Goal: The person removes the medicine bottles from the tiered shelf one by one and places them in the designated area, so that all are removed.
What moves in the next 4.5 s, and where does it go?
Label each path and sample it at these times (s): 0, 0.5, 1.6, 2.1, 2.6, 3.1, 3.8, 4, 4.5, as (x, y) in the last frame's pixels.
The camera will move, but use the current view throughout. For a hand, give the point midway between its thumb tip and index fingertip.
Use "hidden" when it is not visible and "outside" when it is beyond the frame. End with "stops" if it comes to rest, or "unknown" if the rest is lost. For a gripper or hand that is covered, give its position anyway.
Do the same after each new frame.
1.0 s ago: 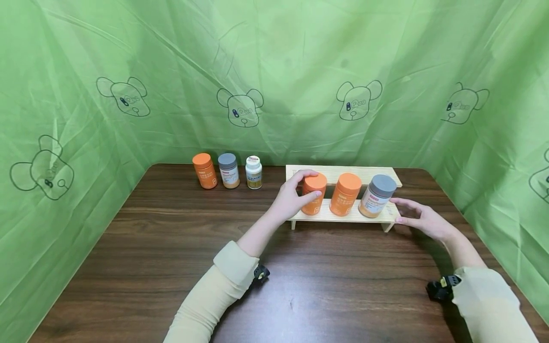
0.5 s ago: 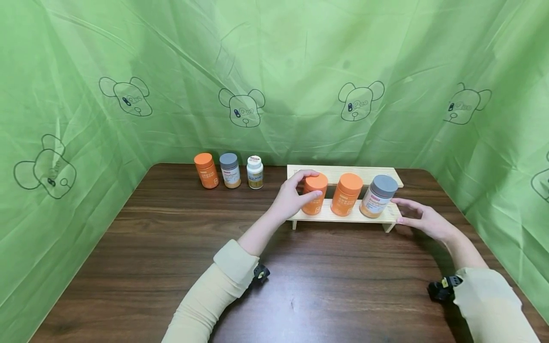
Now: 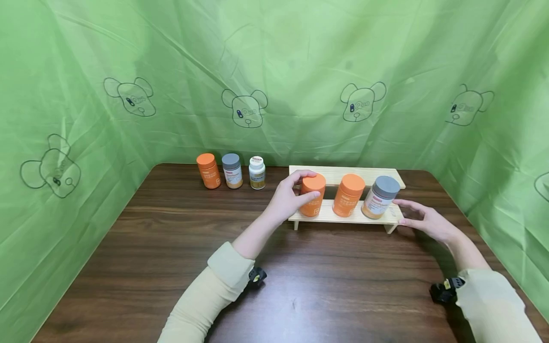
orange medicine bottle: (312, 195) (302, 195) (266, 191) (259, 193) stops
left hand: (317, 185) (307, 184) (266, 182) (259, 184) (258, 185) (258, 183) (261, 169) (267, 167) (286, 161)

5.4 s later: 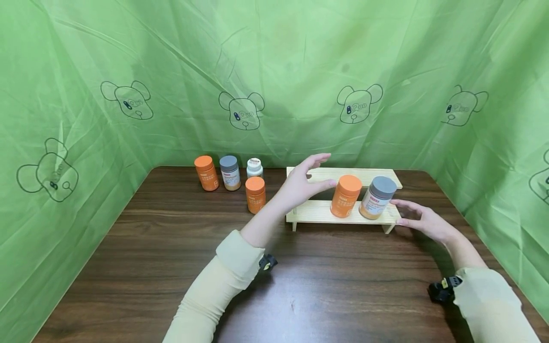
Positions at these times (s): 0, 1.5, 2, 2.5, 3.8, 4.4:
orange medicine bottle: (346, 196) (346, 196) (346, 195) (343, 193) (295, 184) (260, 180)
left hand: (334, 167) (354, 187) (354, 183) (351, 181) (296, 169) (258, 166)

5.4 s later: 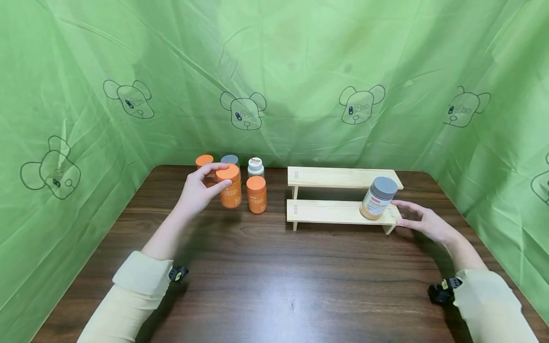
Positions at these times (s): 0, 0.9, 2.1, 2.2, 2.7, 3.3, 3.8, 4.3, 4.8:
left hand: (226, 174) (226, 181) (231, 177) (232, 175) (246, 168) (269, 156) (299, 152) (333, 154) (362, 166)

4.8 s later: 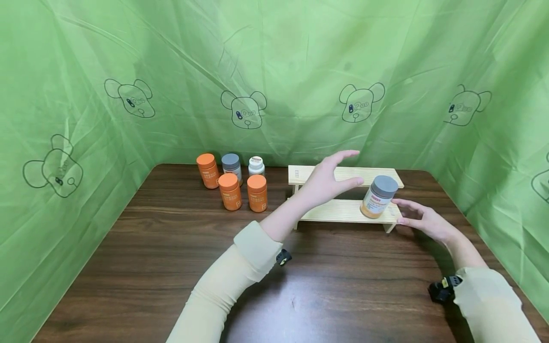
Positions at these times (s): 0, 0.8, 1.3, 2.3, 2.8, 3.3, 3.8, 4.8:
gray-capped medicine bottle: (379, 196) (379, 196) (379, 197) (371, 194) (358, 192) (338, 188) (314, 180) (265, 173)
left hand: (362, 165) (386, 179) (391, 186) (383, 181) (370, 179) (348, 173) (321, 165) (266, 157)

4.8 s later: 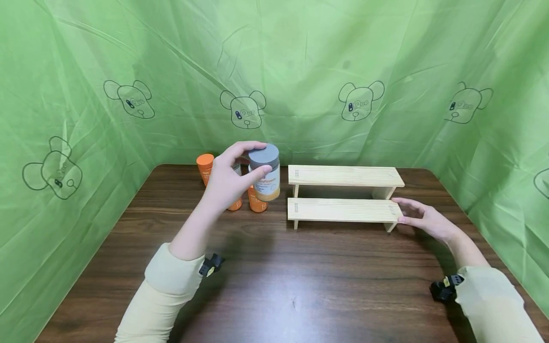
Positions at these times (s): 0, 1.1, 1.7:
gray-capped medicine bottle: (265, 172) (204, 177) (200, 185)
left hand: (265, 157) (199, 164) (195, 173)

